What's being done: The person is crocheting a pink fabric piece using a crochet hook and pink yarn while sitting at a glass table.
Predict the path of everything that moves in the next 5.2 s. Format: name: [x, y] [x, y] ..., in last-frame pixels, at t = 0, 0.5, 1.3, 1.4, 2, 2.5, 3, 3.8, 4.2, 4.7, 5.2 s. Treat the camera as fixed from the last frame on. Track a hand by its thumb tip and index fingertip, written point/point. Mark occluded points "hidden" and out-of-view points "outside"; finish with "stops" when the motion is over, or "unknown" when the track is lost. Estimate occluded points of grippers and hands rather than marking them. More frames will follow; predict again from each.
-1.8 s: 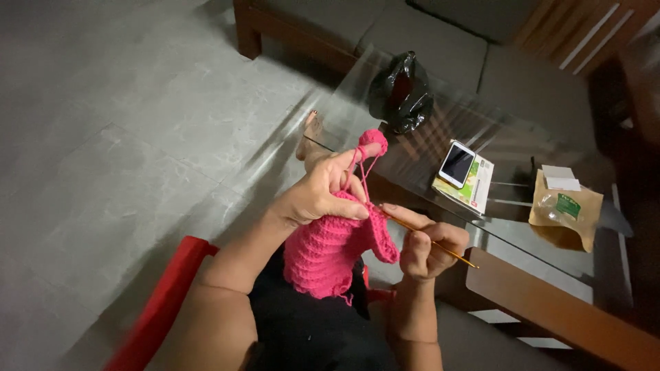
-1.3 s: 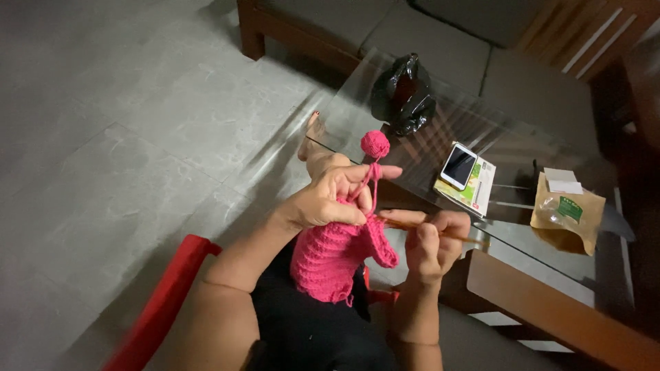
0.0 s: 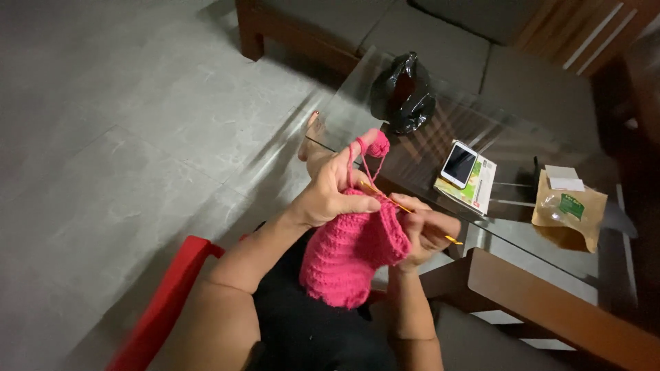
pink crocheted fabric piece: [349, 250] [339, 247] [335, 254] [337, 254] [359, 250] [352, 252] [344, 252] [333, 249] [329, 251] [331, 254] [322, 256]
gold crochet hook: [411, 213] [438, 226] [424, 231] [421, 219] [409, 201] [398, 202] [409, 217] [428, 224] [437, 230] [431, 233] [428, 224]
left hand: [382, 216]/[376, 137] [372, 224]/[376, 143] [362, 220]/[408, 187] [369, 228]/[407, 193] [384, 214]/[386, 149] [386, 195]/[374, 147] [378, 216]/[376, 140] [372, 217]/[401, 170] [376, 232]/[405, 185] [367, 228]/[400, 202] [365, 223]/[399, 201]
right hand: [411, 213]/[413, 215] [447, 227]/[439, 228] [398, 230]/[405, 245] [430, 213]/[442, 218] [419, 193]/[427, 198] [384, 196]/[400, 206] [404, 215]/[413, 221] [433, 222]/[440, 238] [436, 226]/[442, 241] [426, 227]/[433, 242] [421, 221]/[429, 237]

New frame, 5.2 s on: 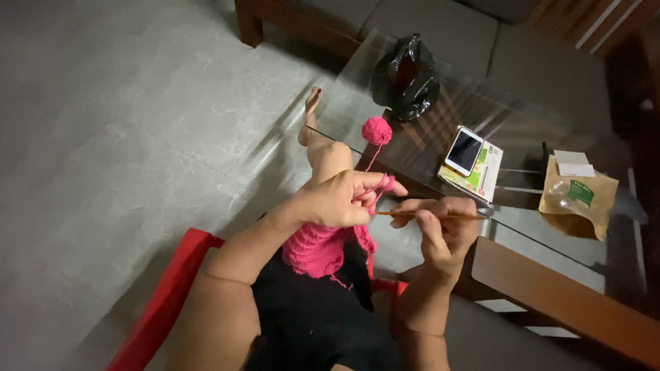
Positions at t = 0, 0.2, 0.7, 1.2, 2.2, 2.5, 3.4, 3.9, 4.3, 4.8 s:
pink crocheted fabric piece: [323, 247] [325, 245] [363, 220] [358, 231] [391, 224] [423, 236] [366, 216] [372, 218] [364, 232] [357, 227]
gold crochet hook: [431, 214] [432, 210] [418, 179] [405, 181] [450, 179] [511, 193] [415, 165] [421, 170] [426, 174] [411, 177]
left hand: [367, 213]/[402, 190] [374, 214]/[402, 184] [389, 185]/[389, 148] [399, 196]/[389, 137] [340, 134]/[349, 127] [324, 146]/[343, 122] [375, 187]/[387, 178] [328, 166]/[333, 109] [336, 158]/[359, 117] [361, 215]/[382, 137]
right hand: [423, 211]/[432, 227] [441, 202]/[451, 204] [428, 171]/[437, 175] [408, 175]/[407, 185] [449, 167]/[448, 175] [507, 182]/[507, 191] [421, 155]/[420, 162] [431, 158]/[431, 165] [436, 164]/[434, 171] [421, 166]/[421, 171]

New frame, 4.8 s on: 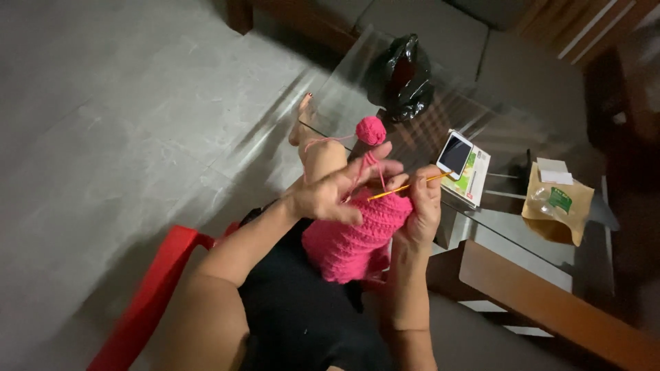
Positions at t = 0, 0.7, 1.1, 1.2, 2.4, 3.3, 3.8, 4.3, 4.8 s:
pink crocheted fabric piece: [353, 235] [353, 238] [326, 235] [326, 238] [339, 236] [316, 235] [338, 228] stops
gold crochet hook: [409, 187] [422, 188] [420, 188] [423, 187] [378, 217] [411, 212] [397, 190] [411, 195] [396, 206]
left hand: [361, 226]/[385, 146] [388, 211]/[386, 155] [375, 218]/[387, 153] [374, 221]/[389, 156] [363, 177]/[361, 130] [353, 202]/[376, 167] [370, 206]/[372, 154] [372, 202]/[343, 108] [358, 182]/[334, 107]
right hand: [420, 176]/[419, 180] [443, 192]/[432, 195] [432, 180]/[426, 183] [434, 182]/[427, 185] [363, 212]/[373, 212] [412, 206]/[417, 218] [403, 184]/[411, 189] [414, 188]/[421, 195] [397, 209]/[390, 201]

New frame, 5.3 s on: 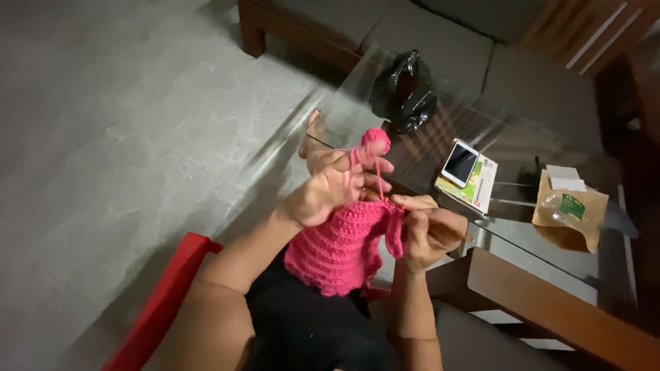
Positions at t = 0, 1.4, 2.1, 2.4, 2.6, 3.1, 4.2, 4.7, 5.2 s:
pink crocheted fabric piece: [338, 245] [334, 246] [348, 256] [350, 245] [344, 242] [328, 245] [326, 252] [354, 248] [348, 243]
gold crochet hook: [423, 216] [427, 224] [418, 211] [402, 214] [383, 201] [407, 218] [425, 229] [405, 202] [408, 195]
left hand: [314, 176]/[380, 148] [371, 220]/[371, 143] [376, 227]/[390, 172] [382, 204]/[375, 150] [379, 204]/[380, 163] [370, 208]/[376, 146] [356, 225]/[388, 200] [385, 216]/[388, 162] [384, 199]/[376, 145]
right hand: [415, 209]/[422, 218] [432, 223]/[423, 227] [431, 204]/[429, 208] [389, 213]/[404, 219] [371, 205]/[378, 215] [406, 216]/[408, 222] [417, 220]/[423, 237] [408, 197]/[416, 203] [418, 191]/[420, 198]

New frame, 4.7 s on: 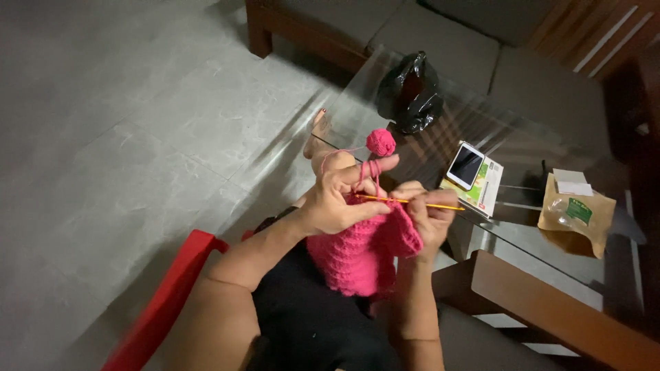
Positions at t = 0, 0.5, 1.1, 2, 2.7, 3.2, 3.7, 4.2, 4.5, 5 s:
pink crocheted fabric piece: [359, 247] [353, 242] [341, 237] [323, 240] [333, 228] [358, 235] [354, 223] [352, 232] [348, 236] [346, 250]
gold crochet hook: [410, 202] [414, 195] [405, 210] [430, 226] [429, 199] [421, 195] [413, 175] [413, 180] [415, 186] [421, 198]
left hand: [391, 215]/[394, 161] [389, 199]/[382, 145] [378, 204]/[377, 145] [371, 211]/[391, 171] [383, 215]/[409, 193] [390, 195]/[388, 150] [385, 180]/[384, 150] [382, 187]/[384, 173] [383, 193]/[389, 186] [384, 213]/[388, 214]
right hand: [414, 196]/[421, 203] [424, 191]/[426, 198] [400, 211]/[400, 216] [422, 215]/[417, 237] [439, 191]/[446, 192] [424, 187]/[437, 197] [418, 171]/[420, 176] [418, 174]/[424, 178] [422, 178]/[428, 181] [432, 195]/[436, 189]

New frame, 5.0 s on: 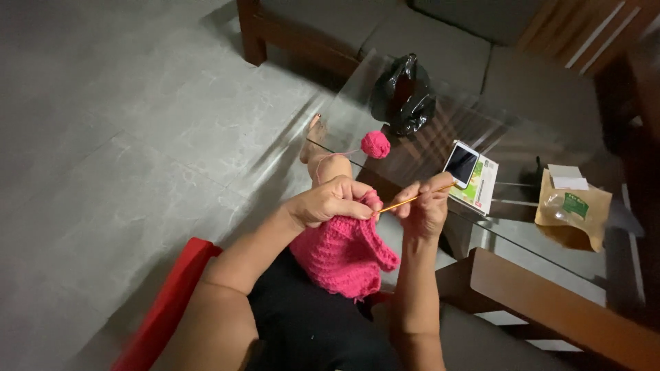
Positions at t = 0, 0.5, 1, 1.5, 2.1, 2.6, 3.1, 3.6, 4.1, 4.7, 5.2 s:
pink crocheted fabric piece: [340, 251] [341, 256] [338, 258] [337, 262] [325, 250] [361, 236] [353, 226] [351, 235] [354, 233] [346, 256] [343, 259]
gold crochet hook: [415, 198] [421, 206] [427, 223] [432, 249] [430, 226] [403, 190] [402, 183] [409, 189] [407, 184] [408, 197] [411, 199]
left hand: [377, 214]/[380, 214] [377, 222]/[380, 223] [372, 233]/[375, 238] [368, 239]/[373, 249] [369, 237]/[387, 221] [384, 210]/[384, 187] [380, 195]/[378, 176] [372, 196]/[371, 189] [366, 195]/[370, 195] [368, 208]/[363, 215] [364, 209]/[362, 213]
right hand: [425, 194]/[428, 188] [432, 204]/[434, 199] [428, 227]/[434, 230] [426, 256]/[429, 262] [426, 224]/[439, 231] [406, 182]/[417, 181] [408, 175]/[414, 179] [408, 180]/[422, 183] [409, 177]/[419, 178] [413, 194]/[425, 185] [412, 199]/[429, 192]

